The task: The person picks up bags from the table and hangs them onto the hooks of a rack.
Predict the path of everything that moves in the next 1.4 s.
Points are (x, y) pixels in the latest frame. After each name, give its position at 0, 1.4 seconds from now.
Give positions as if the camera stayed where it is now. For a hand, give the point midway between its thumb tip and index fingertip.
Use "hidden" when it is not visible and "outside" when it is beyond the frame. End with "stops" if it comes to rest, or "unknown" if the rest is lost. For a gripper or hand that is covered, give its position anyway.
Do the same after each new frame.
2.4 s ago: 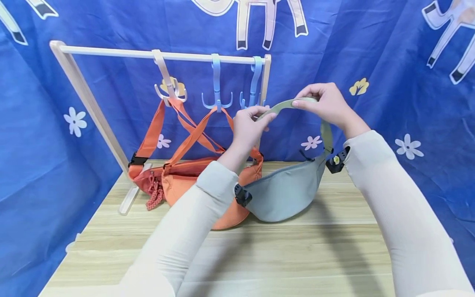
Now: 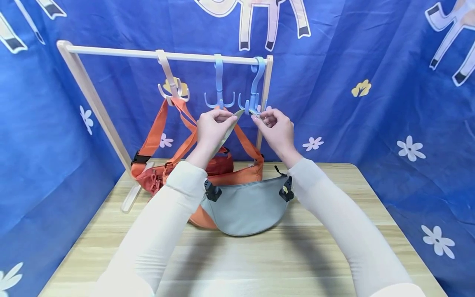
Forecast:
left hand: (222, 115) (177, 131)
right hand: (245, 116) (284, 135)

